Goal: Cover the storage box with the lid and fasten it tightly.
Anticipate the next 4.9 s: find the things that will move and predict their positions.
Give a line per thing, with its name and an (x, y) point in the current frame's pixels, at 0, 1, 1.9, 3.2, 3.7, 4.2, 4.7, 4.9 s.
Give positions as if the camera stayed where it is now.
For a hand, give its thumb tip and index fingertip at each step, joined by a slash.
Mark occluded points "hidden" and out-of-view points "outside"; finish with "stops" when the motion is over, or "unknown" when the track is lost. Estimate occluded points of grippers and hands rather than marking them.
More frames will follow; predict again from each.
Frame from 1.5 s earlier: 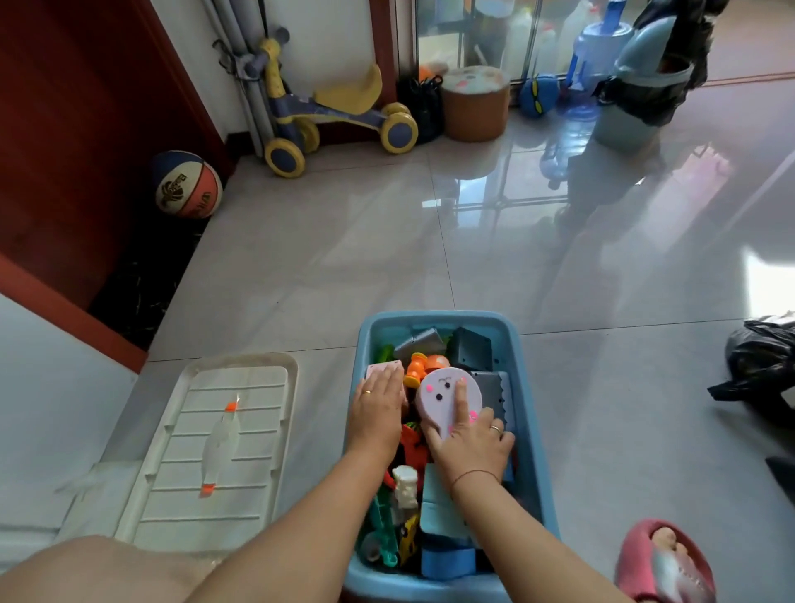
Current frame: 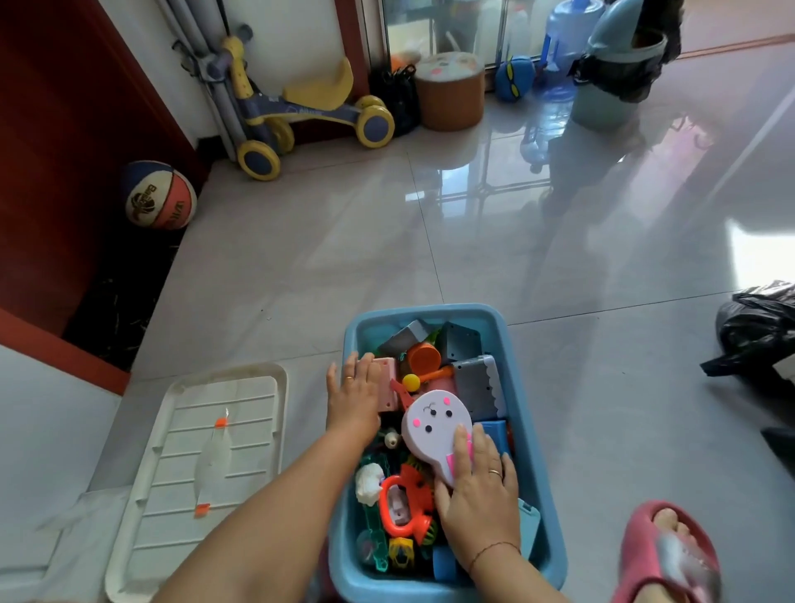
white lid with orange handle: (209, 470) (209, 470) (203, 470) (343, 403) (440, 450) (430, 436) stops
blue plastic storage box: (441, 450) (441, 450) (441, 450) (441, 450) (444, 481) (428, 464) stops
pink bunny-face toy: (439, 429) (439, 429) (476, 432) (476, 432) hidden hidden hidden hidden
left hand: (378, 407)/(376, 354) (421, 367)/(396, 338) (127, 505)/(117, 525) (320, 381)/(329, 392) (343, 420)/(340, 437) (347, 384)/(341, 406) (373, 346)/(354, 344) (299, 408)/(251, 431)
right hand: (438, 481)/(461, 446) (439, 381)/(463, 351) (255, 480)/(276, 457) (400, 363)/(402, 367) (531, 425)/(534, 445) (527, 441)/(508, 477) (537, 435)/(609, 438) (528, 324)/(568, 313)

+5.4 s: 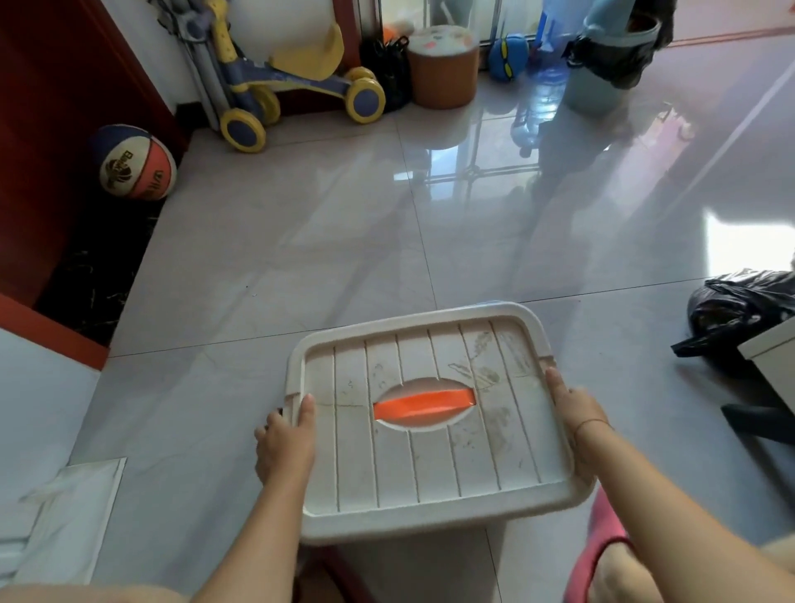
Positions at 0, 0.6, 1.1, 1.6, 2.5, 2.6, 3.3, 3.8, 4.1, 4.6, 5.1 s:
white lid with orange handle: (426, 416) (430, 425) (431, 409) (429, 397) stops
blue plastic storage box: (429, 441) (430, 445) (431, 432) (430, 418) (430, 420) (430, 423) (429, 424) (428, 422) (428, 421) (423, 423) (421, 422)
left hand: (306, 394)/(275, 414) (323, 395)/(304, 409) (323, 378)/(305, 405) (316, 371)/(291, 400) (315, 369)/(310, 409) (316, 371)/(315, 406) (308, 385)/(312, 405) (302, 379)/(302, 383) (299, 379)/(288, 382) (477, 389)/(449, 341) (553, 437)/(513, 386)
right hand: (548, 367)/(559, 401) (553, 393)/(560, 375) (549, 363)/(565, 357) (543, 343)/(552, 359) (541, 344)/(551, 376) (542, 347)/(547, 378) (543, 346)/(552, 377) (544, 346)/(555, 374) (546, 348)/(556, 373) (540, 368)/(541, 371) (536, 362)/(545, 337)

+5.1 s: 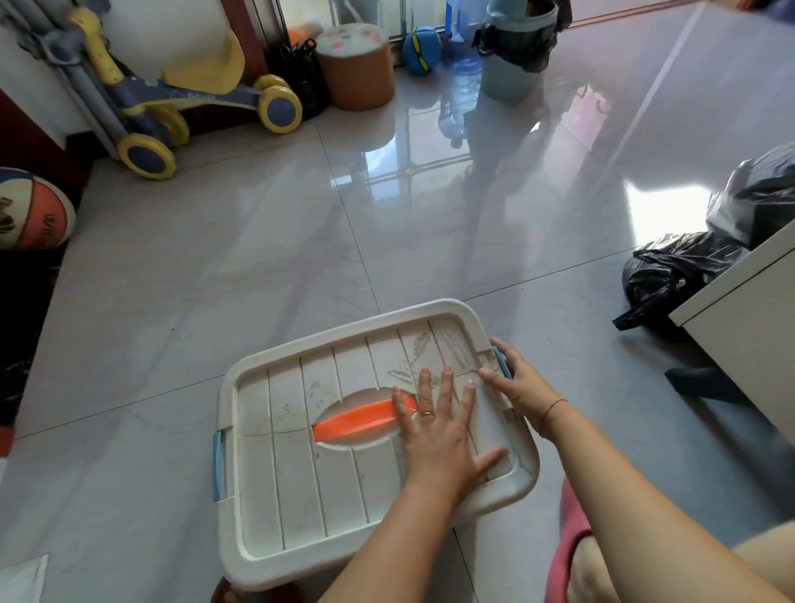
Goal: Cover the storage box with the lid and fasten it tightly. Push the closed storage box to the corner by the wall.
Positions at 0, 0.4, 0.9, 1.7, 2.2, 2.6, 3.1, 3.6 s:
white lid with orange handle: (369, 431) (367, 427) (369, 428) (370, 428) (368, 426) (325, 409) (131, 465) outside
blue plastic storage box: (373, 451) (371, 448) (372, 449) (375, 450) (373, 449) (331, 431) (150, 483) outside
left hand: (503, 448)/(460, 397) (502, 429)/(465, 364) (502, 433)/(465, 367) (503, 435)/(466, 369) (333, 405)/(294, 368) (197, 484)/(192, 425) outside outside
right hand: (478, 369)/(485, 340) (473, 362)/(481, 347) (469, 367)/(477, 361) (487, 377)/(495, 396) (495, 431)/(543, 411) (422, 411)/(468, 372) (236, 398)/(258, 353) (90, 544)/(81, 477)

